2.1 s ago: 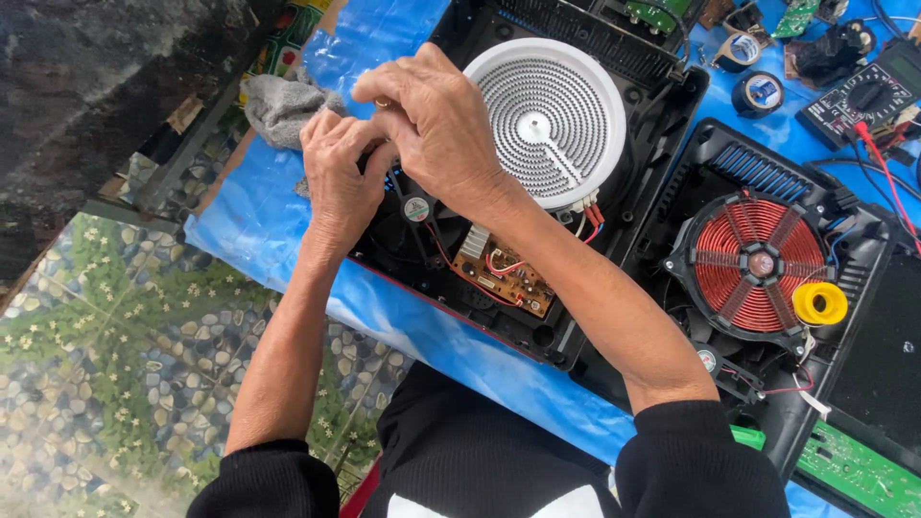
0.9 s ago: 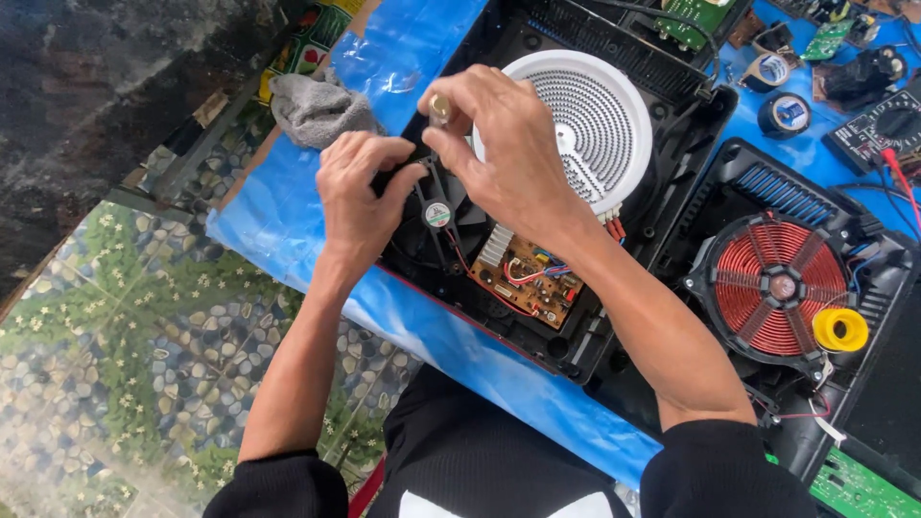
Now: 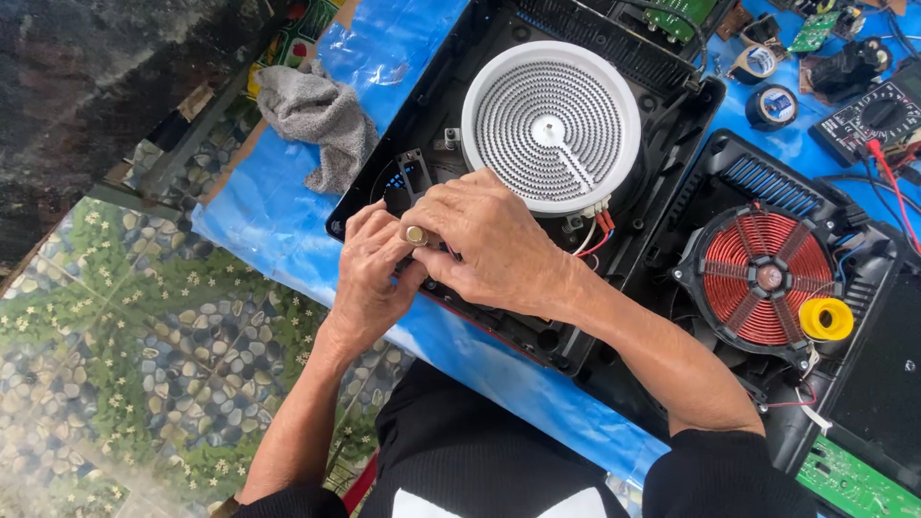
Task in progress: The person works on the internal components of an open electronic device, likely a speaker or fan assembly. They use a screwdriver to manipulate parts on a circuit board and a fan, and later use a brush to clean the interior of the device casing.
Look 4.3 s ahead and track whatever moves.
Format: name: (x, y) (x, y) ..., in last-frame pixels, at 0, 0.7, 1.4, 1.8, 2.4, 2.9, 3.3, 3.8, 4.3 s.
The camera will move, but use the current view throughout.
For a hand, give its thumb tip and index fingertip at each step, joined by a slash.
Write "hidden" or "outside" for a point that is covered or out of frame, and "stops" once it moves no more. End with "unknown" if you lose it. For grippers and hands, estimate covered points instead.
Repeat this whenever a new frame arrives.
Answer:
clear-handled screwdriver: (414, 236) (423, 239) hidden hidden (426, 247) (422, 260) (428, 259) (437, 233) (425, 237)
left hand: (437, 251)/(428, 239) (443, 256)/(434, 246) (450, 253)/(435, 243) (443, 250)/(433, 249) (436, 248)/(424, 250) (431, 253)/(422, 262) (433, 253)/(425, 261) (447, 249)/(439, 252) (440, 249)/(441, 252)
right hand: (411, 251)/(413, 237) (420, 251)/(419, 240) (424, 244)/(430, 235) (416, 254)/(422, 229) (416, 257)/(430, 244) (421, 266)/(429, 252) (416, 269)/(428, 251) (417, 242)/(424, 226) (401, 251)/(413, 233)

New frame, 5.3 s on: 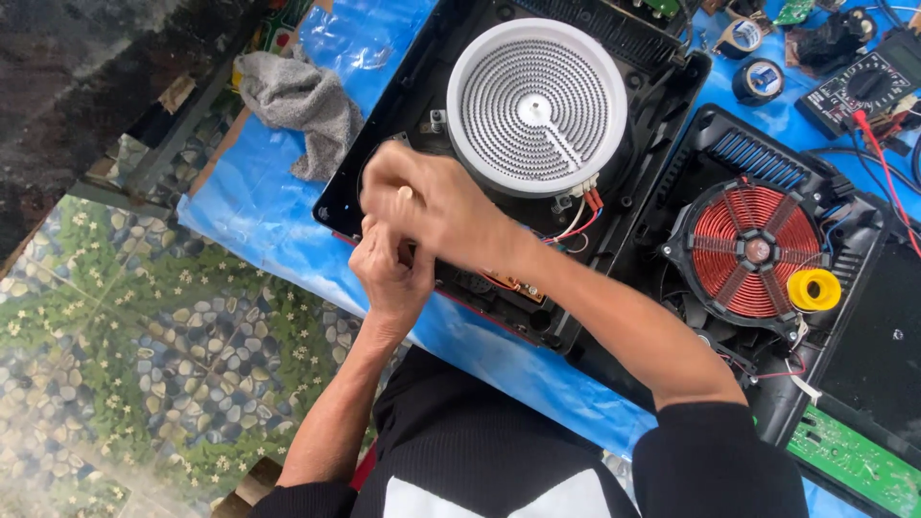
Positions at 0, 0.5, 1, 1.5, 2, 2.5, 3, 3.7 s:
clear-handled screwdriver: (404, 197) (394, 212) (417, 215) (410, 235) (402, 260) (404, 238) (404, 258) hidden
left hand: (428, 225)/(417, 240) (429, 228)/(419, 235) (431, 235)/(427, 241) (428, 227)/(417, 241) (423, 233)/(412, 239) (419, 232)/(412, 234) (420, 225)/(417, 229) (415, 230)/(405, 255)
right hand: (361, 193)/(374, 205) (371, 232)/(383, 218) (398, 234)/(400, 211) (372, 248)/(362, 210) (357, 241)/(358, 239) (390, 239)/(379, 239) (396, 226)/(393, 234) (418, 229)/(385, 227)

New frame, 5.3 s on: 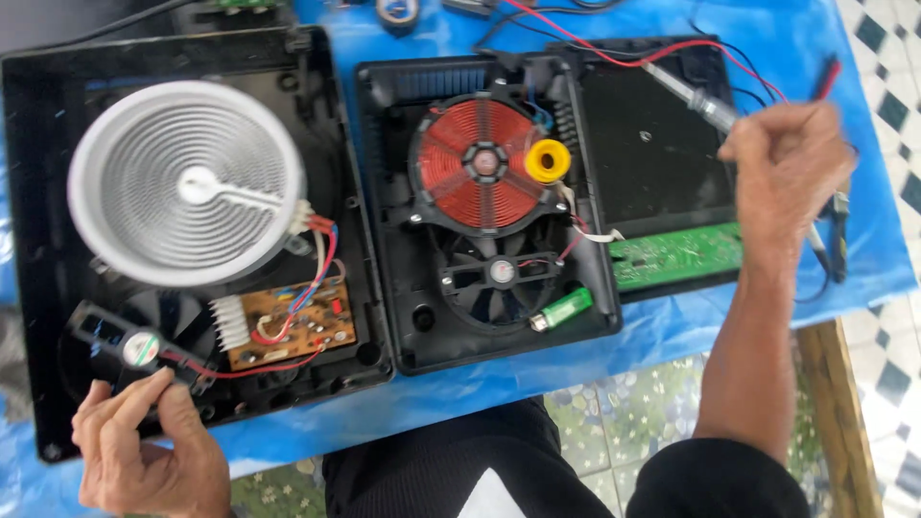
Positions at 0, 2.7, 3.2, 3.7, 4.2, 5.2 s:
clear-handled screwdriver: (701, 104) (580, 207) stops
black-handled paintbrush: (839, 230) (490, 98) (20, 377) outside outside outside
left hand: (160, 374)/(168, 383) (215, 423)/(211, 406) (259, 419)/(254, 393) stops
right hand: (745, 129)/(745, 128) (523, 111)/(521, 85) (12, 339)/(22, 331) outside outside outside

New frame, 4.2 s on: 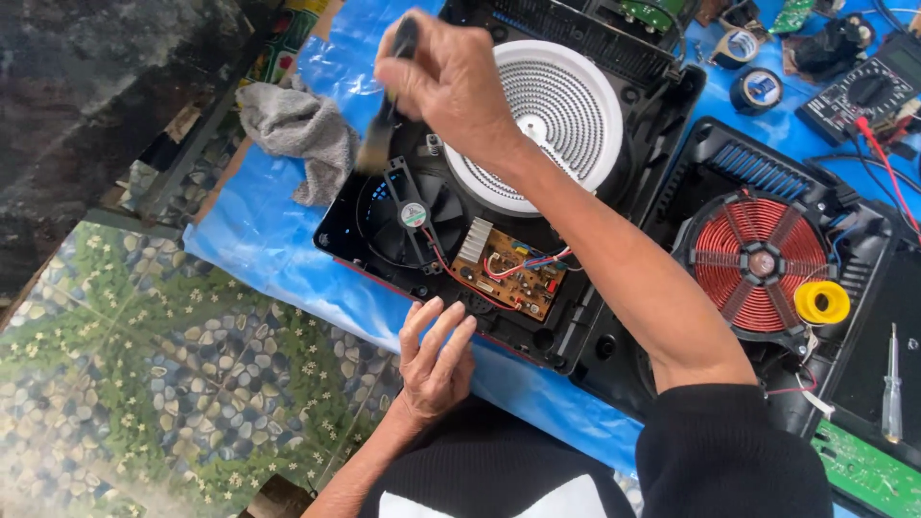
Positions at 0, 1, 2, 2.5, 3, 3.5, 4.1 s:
black-handled paintbrush: (389, 98) (477, 74) (456, 107) (453, 121) (451, 126) (451, 141) (354, 138)
left hand: (462, 344)/(471, 322) (461, 343)/(472, 325) (458, 347)/(468, 327) (460, 345)/(469, 328) (462, 346)/(472, 327) (375, 320)/(366, 292) (296, 276)/(286, 261)
right hand: (374, 70)/(382, 76) (394, 59)/(407, 41) (403, 124)/(399, 134) (413, 134)/(398, 143) (409, 135)/(396, 139) (375, 177)/(373, 164) (309, 188)/(300, 175)

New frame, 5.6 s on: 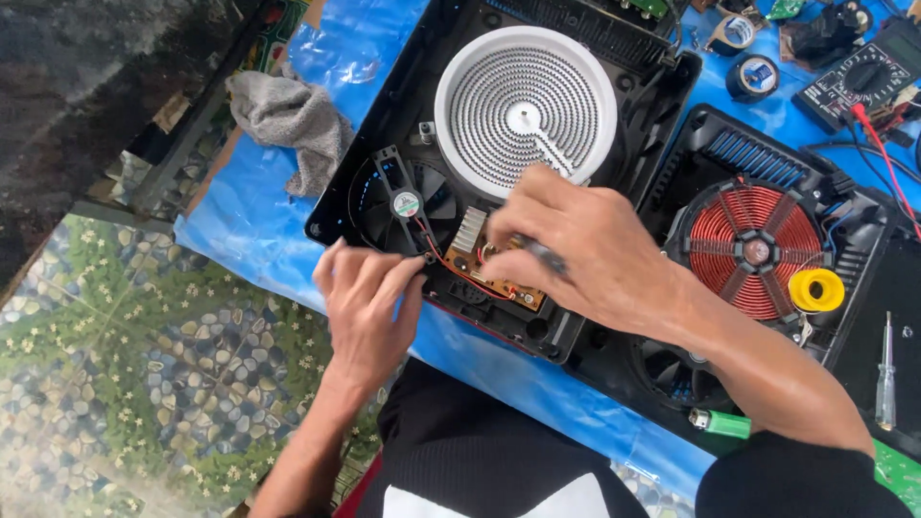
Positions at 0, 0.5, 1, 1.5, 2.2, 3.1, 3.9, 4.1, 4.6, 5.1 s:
black-handled paintbrush: (524, 250) (600, 268) (579, 267) (570, 265) (439, 221) (391, 144) (364, 177) (369, 171) (422, 135) (463, 174)
left hand: (419, 266)/(419, 265) (418, 241)/(418, 258) (428, 241)/(426, 254) (422, 238)/(425, 253) (399, 272)/(390, 263) (387, 278)/(387, 272) (388, 284)/(389, 275) (388, 287)/(389, 276) (386, 290)/(390, 278) (409, 277)/(393, 245)
right hand: (484, 268)/(502, 246) (574, 278)/(575, 266) (548, 272)/(553, 269) (542, 273)/(544, 269) (421, 219)/(424, 220) (373, 143)/(373, 139) (334, 182)/(348, 179) (338, 181)/(354, 181) (393, 150)/(400, 147) (439, 172)/(445, 177)

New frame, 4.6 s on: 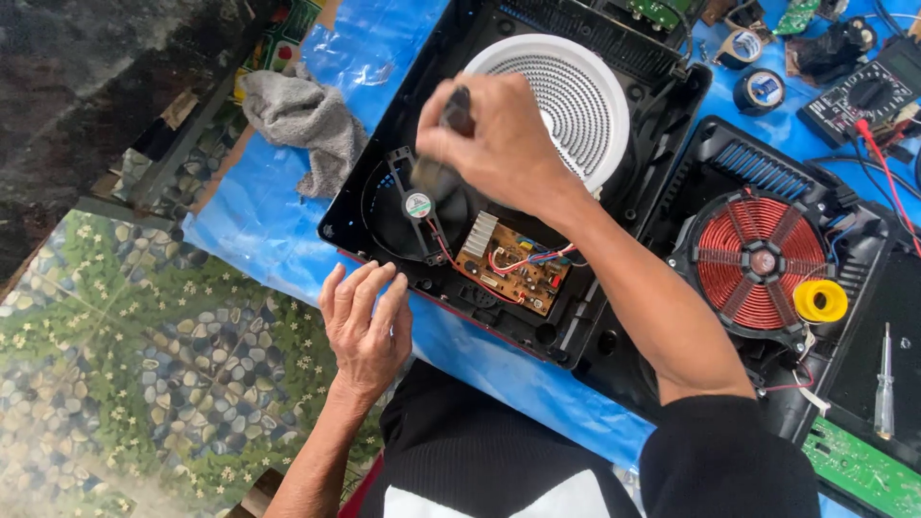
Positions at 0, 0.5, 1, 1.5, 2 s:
black-handled paintbrush: (442, 138) (482, 177) (457, 194) (458, 173) (459, 174)
left hand: (400, 291)/(404, 280) (423, 279)/(408, 247) (447, 256)/(416, 217) stops
right hand: (412, 152)/(420, 150) (459, 175)/(464, 180) (443, 181)/(442, 198) (438, 158)/(441, 173) (434, 164)/(440, 169)

